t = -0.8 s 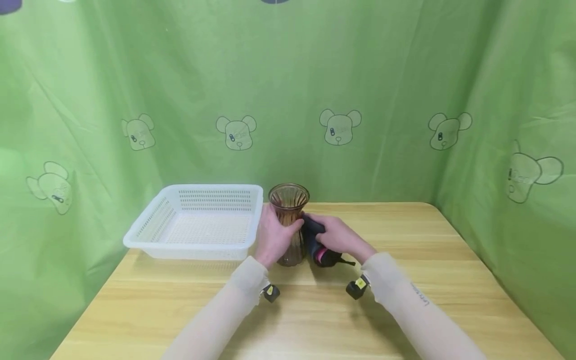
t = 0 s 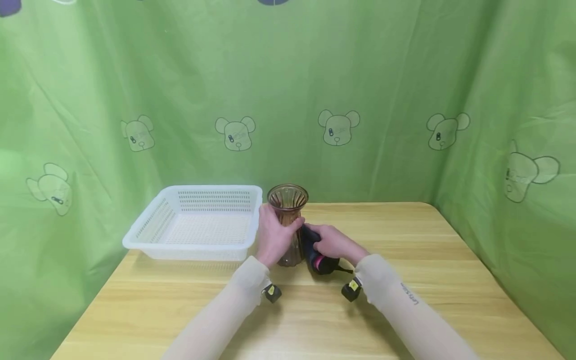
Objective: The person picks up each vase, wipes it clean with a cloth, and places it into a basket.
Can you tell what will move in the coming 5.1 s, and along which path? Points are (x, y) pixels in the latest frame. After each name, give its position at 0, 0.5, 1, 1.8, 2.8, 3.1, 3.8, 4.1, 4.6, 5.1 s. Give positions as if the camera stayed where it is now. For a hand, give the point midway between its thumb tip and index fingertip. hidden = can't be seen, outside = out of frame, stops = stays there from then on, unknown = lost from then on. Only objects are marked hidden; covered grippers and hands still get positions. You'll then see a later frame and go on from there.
dark rolled cloth with pink band: (317, 251) (315, 238) (314, 240) (312, 231) (315, 246) (313, 229) (317, 252) (314, 236) (316, 241) (319, 249)
right hand: (322, 233) (322, 218) (319, 222) (320, 211) (322, 227) (322, 208) (322, 234) (323, 217) (322, 223) (325, 230)

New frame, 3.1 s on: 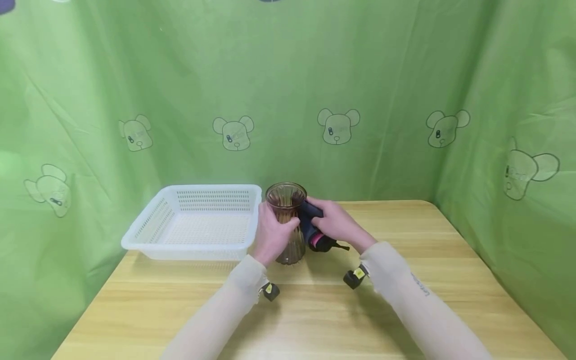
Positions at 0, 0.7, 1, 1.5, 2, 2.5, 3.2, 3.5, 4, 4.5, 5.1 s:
dark rolled cloth with pink band: (313, 228) (317, 251) (314, 235) (316, 240) (319, 248) (314, 231) (318, 249) (317, 231) (318, 246) stops
right hand: (321, 208) (322, 233) (323, 216) (322, 222) (325, 229) (324, 212) (324, 230) (327, 210) (325, 227) stops

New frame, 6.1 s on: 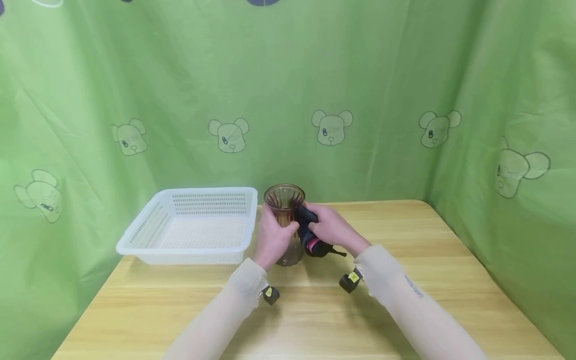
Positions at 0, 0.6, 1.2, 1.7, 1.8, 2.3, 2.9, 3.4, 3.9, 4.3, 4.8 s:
dark rolled cloth with pink band: (310, 233) (313, 254) (310, 234) (314, 253) (313, 252) (311, 231) (312, 251) (312, 244) (311, 243) (312, 253) (308, 232)
right hand: (317, 213) (321, 235) (319, 215) (322, 236) (321, 234) (320, 210) (320, 233) (320, 223) (317, 222) (319, 236) (317, 211)

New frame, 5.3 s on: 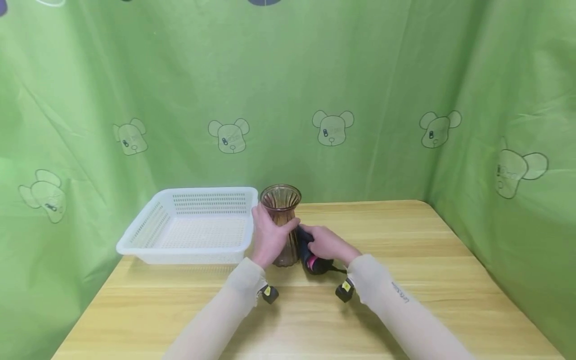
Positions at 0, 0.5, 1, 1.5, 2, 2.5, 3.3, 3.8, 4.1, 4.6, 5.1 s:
dark rolled cloth with pink band: (310, 251) (311, 238) (312, 243) (313, 253) (309, 230) (310, 253) (308, 229) (311, 253) (310, 242) (309, 238) (312, 253)
right hand: (316, 232) (318, 217) (318, 224) (321, 234) (318, 208) (317, 233) (317, 212) (319, 233) (319, 220) (317, 218) (320, 234)

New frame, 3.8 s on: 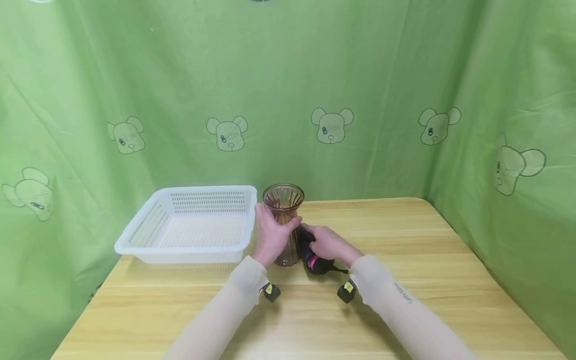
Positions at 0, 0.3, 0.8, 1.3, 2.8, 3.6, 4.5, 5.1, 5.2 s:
dark rolled cloth with pink band: (311, 251) (310, 240) (309, 237) (312, 251) (308, 234) (312, 251) (311, 254) (308, 232) (309, 232)
right hand: (318, 231) (318, 218) (316, 217) (320, 232) (319, 213) (321, 231) (320, 238) (318, 211) (317, 213)

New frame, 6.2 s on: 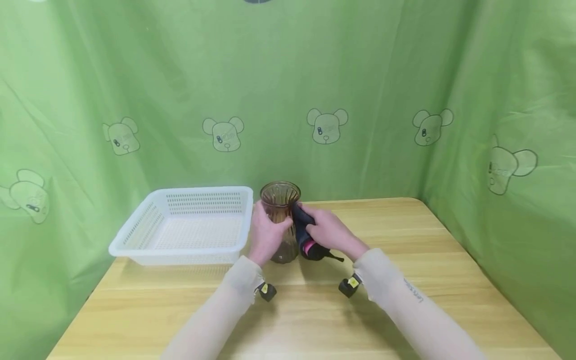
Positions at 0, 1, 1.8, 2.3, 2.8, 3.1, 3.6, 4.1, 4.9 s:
dark rolled cloth with pink band: (306, 235) (309, 248) (306, 243) (308, 248) (303, 232) (306, 245) (307, 245) (304, 232) (306, 243)
right hand: (316, 213) (317, 229) (314, 222) (317, 228) (313, 212) (313, 226) (315, 226) (313, 212) (314, 224)

